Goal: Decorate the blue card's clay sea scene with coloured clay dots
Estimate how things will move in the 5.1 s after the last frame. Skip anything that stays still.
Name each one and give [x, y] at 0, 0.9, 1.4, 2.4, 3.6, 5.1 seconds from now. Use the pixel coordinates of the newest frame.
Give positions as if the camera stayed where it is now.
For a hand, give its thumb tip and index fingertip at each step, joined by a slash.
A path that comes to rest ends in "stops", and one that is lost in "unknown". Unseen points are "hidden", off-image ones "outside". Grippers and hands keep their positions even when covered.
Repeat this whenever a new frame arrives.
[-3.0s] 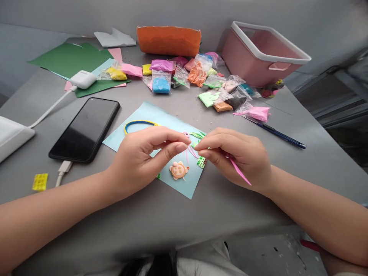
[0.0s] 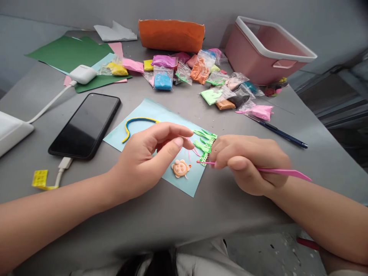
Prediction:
pink clay sculpting tool: [257, 169] [232, 163] [232, 162] [253, 184] [231, 158] [245, 168]
orange clay lump: hidden [175, 148] [176, 145] hidden hidden [193, 160]
left hand: [184, 141]/[192, 138] [183, 149]/[191, 146] [184, 152]/[192, 137] [189, 147]/[186, 141] [186, 146]/[188, 142] [190, 162]/[193, 142]
right hand: [231, 164]/[222, 177] [201, 159]/[211, 172] [207, 154]/[213, 171] [219, 164]/[203, 179] [197, 157]/[214, 170] [200, 160]/[198, 164]

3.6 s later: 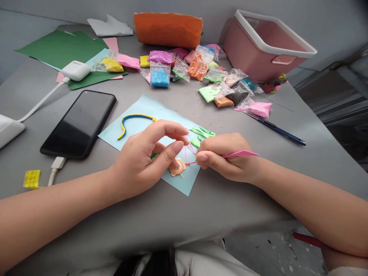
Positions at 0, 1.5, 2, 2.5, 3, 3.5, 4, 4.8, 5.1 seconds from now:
pink clay sculpting tool: [229, 156] [242, 167] [254, 172] [254, 150] [256, 149] [257, 157] [255, 160] stops
orange clay lump: hidden [189, 158] [191, 160] [189, 153] [182, 145] [182, 151] [183, 149] [183, 157] [184, 157]
left hand: [182, 144]/[184, 140] [187, 161]/[189, 140] [187, 163]/[191, 144] [188, 158]/[188, 139] [189, 153]/[196, 143] [196, 154]/[191, 148] [196, 152]/[196, 143] [195, 144]/[194, 137] [194, 146]/[193, 136]
right hand: [194, 155]/[211, 168] [197, 158]/[195, 162] [200, 159]/[196, 165] [215, 138]/[202, 144] [206, 143]/[205, 150] [203, 152]/[204, 155] [198, 152]/[189, 153] [199, 150]/[187, 146] [199, 150]/[187, 142]

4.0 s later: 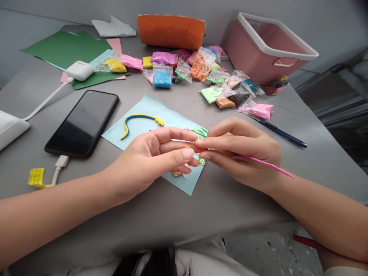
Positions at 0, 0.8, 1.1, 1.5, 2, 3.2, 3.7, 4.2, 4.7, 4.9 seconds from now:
pink clay sculpting tool: [257, 160] [253, 159] [255, 159] [254, 158] [267, 147] [263, 149] [247, 136] [227, 142] [223, 145] [222, 145]
orange clay lump: [186, 150] [186, 157] [187, 157] hidden hidden hidden hidden hidden hidden hidden
left hand: [199, 152]/[198, 143] [198, 144]/[197, 137] [197, 146]/[195, 136] [196, 145]/[195, 135] [197, 146]/[193, 137] [198, 152]/[195, 145] [187, 131]/[187, 138] [190, 142]/[188, 140] [190, 141]/[184, 157] [189, 143]/[185, 158]
right hand: [201, 152]/[192, 153] [201, 150]/[190, 146] [201, 150]/[190, 142] [201, 150]/[189, 142] [277, 126]/[217, 135] [268, 137]/[226, 158] [213, 146]/[222, 145] [203, 161]/[208, 159] [200, 166]/[206, 162] [200, 164]/[205, 162]

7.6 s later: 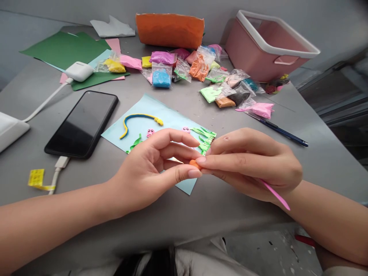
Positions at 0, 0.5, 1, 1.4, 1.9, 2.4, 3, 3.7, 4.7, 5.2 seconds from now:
pink clay sculpting tool: [271, 190] [264, 182] [271, 163] [259, 158] [264, 150] [276, 138] [261, 152] [266, 185] [266, 174] [266, 168]
orange clay lump: [195, 164] [195, 162] [185, 152] [179, 144] [184, 135] [178, 140] [171, 147] [164, 155] [164, 154] [162, 143]
blue card with clay sea scene: [159, 126] [159, 126] [159, 126] [159, 126] [159, 126] [181, 135] [163, 125] stops
left hand: [203, 171]/[197, 150] [201, 167]/[196, 148] [199, 162]/[198, 147] [199, 150]/[187, 138] [207, 136]/[198, 138] [188, 121]/[178, 145] [186, 150]/[192, 146] [205, 162]/[186, 152] [201, 147]/[190, 148] [184, 131]/[191, 146]
right hand: [205, 165]/[197, 172] [208, 162]/[201, 168] [222, 147]/[218, 153] [212, 150]/[215, 155] [210, 144]/[213, 150] [222, 124]/[216, 129] [206, 142]/[206, 146] [203, 169]/[191, 159] unknown

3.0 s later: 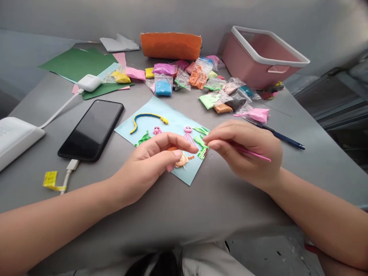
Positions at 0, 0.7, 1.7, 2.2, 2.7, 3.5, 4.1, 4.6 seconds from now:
pink clay sculpting tool: [252, 153] [254, 181] [252, 170] [253, 166] [240, 142] [234, 144] [229, 141] [246, 159]
orange clay lump: [173, 150] [166, 157] [166, 156] [165, 146] [163, 138] [170, 147] [170, 148] [176, 146]
left hand: [186, 152]/[191, 148] [202, 162]/[186, 154] [198, 149]/[189, 150] [184, 135]/[190, 148] [177, 140]/[181, 136] [180, 148]/[185, 143] [183, 148]/[184, 145] [188, 150]/[182, 139]
right hand: [204, 144]/[204, 148] [201, 169]/[190, 160] [293, 181]/[224, 177] [279, 160]/[222, 170] [212, 137]/[216, 157] [205, 139]/[212, 156] [214, 129]/[213, 151] [209, 144]/[203, 151]

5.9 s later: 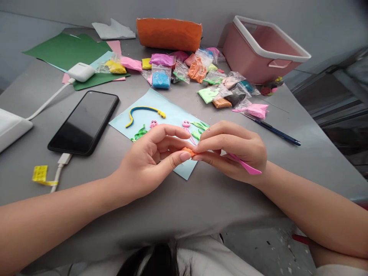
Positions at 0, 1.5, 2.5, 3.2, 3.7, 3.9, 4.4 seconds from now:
pink clay sculpting tool: [241, 163] [253, 157] [262, 162] [257, 170] [257, 169] [257, 154] [239, 144]
orange clay lump: [189, 153] [167, 146] hidden hidden hidden hidden hidden
left hand: [194, 152]/[188, 141] [188, 143]/[195, 144] [198, 152]/[196, 159] [199, 153]/[199, 164] [195, 145]/[198, 161] [187, 138]/[191, 156] [184, 136]/[187, 153]
right hand: [193, 157]/[195, 158] [201, 147]/[204, 152] unknown

